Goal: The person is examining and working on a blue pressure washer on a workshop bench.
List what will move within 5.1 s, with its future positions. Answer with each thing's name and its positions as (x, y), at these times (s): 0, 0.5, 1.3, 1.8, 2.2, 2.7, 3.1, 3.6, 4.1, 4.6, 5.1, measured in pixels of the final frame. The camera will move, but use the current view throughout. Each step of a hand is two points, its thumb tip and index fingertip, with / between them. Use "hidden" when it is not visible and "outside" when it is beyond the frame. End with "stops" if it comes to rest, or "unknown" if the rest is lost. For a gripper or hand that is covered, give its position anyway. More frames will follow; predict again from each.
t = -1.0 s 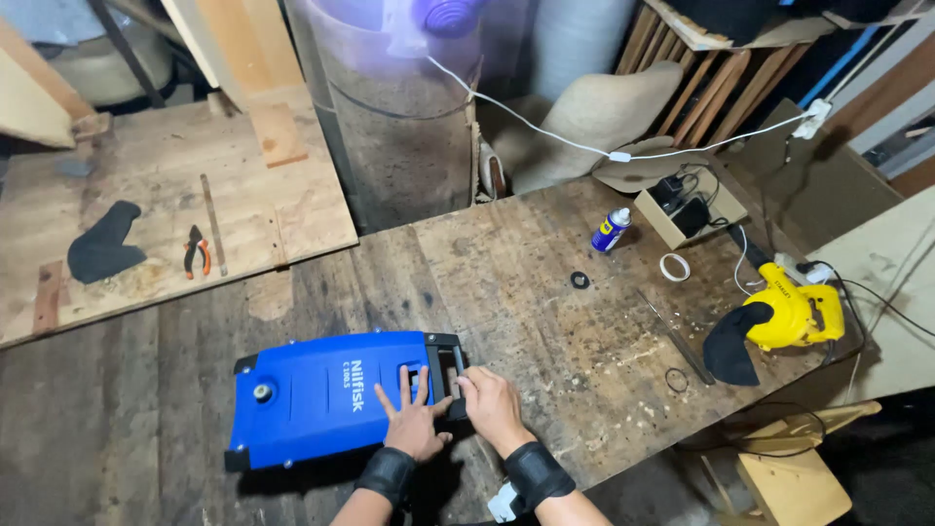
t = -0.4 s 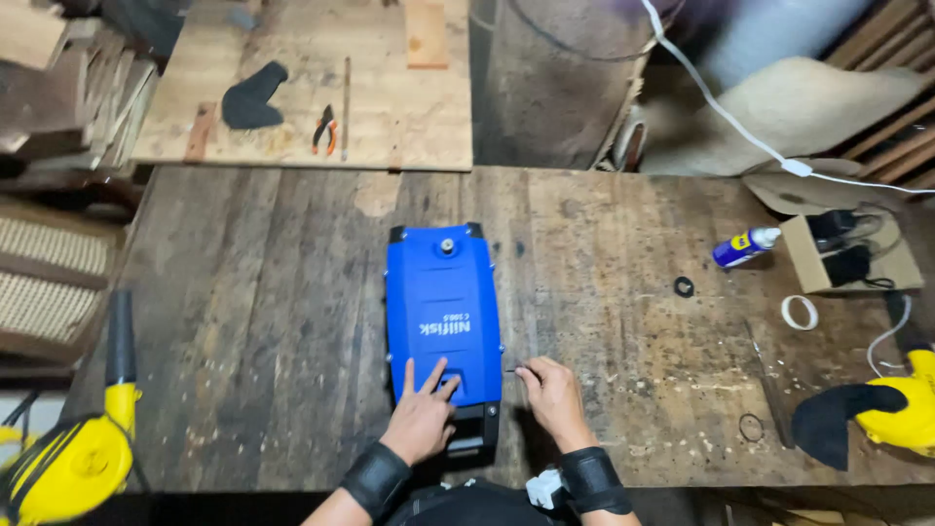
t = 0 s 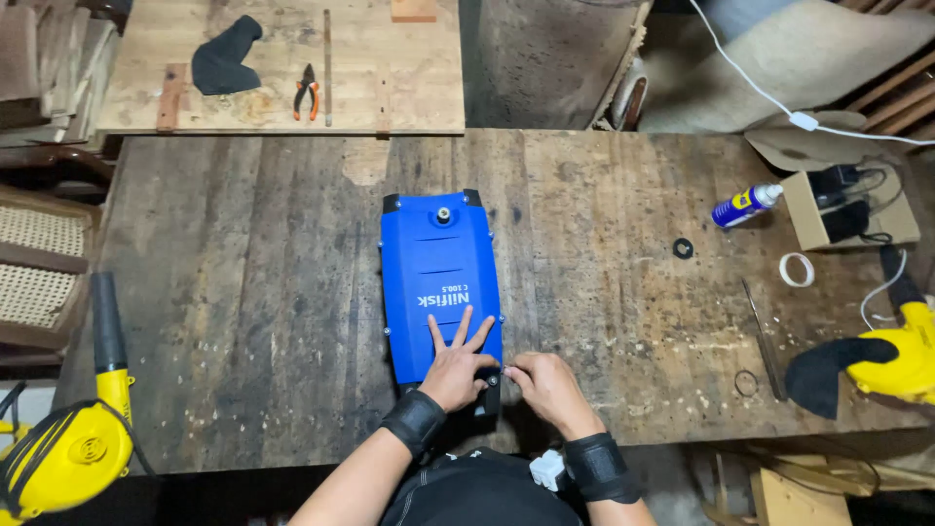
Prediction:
right hand: (509, 370)/(512, 368) (505, 374)/(513, 376) (491, 387)/(498, 386) (500, 374)/(503, 375) (504, 377)/(513, 380) (501, 377)/(506, 378) (502, 378)/(503, 374) (491, 373)/(514, 392) (498, 383)/(506, 383) (506, 370)/(496, 375) (491, 369)/(494, 381)

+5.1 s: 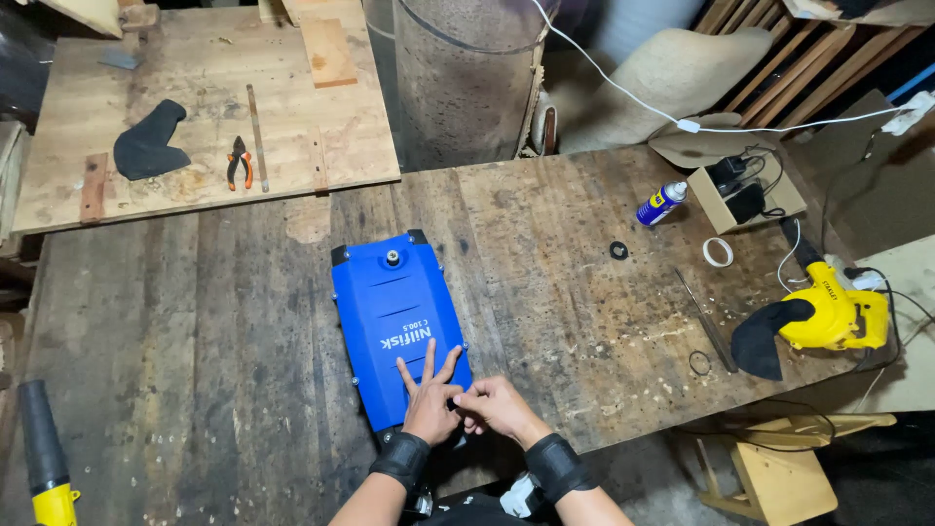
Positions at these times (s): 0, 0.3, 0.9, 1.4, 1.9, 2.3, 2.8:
right hand: (458, 396)/(464, 408) (456, 387)/(460, 409) (463, 411)/(467, 406) (479, 392)/(465, 392) (476, 371)/(471, 393) (458, 400)/(464, 400) (485, 378)/(469, 394)

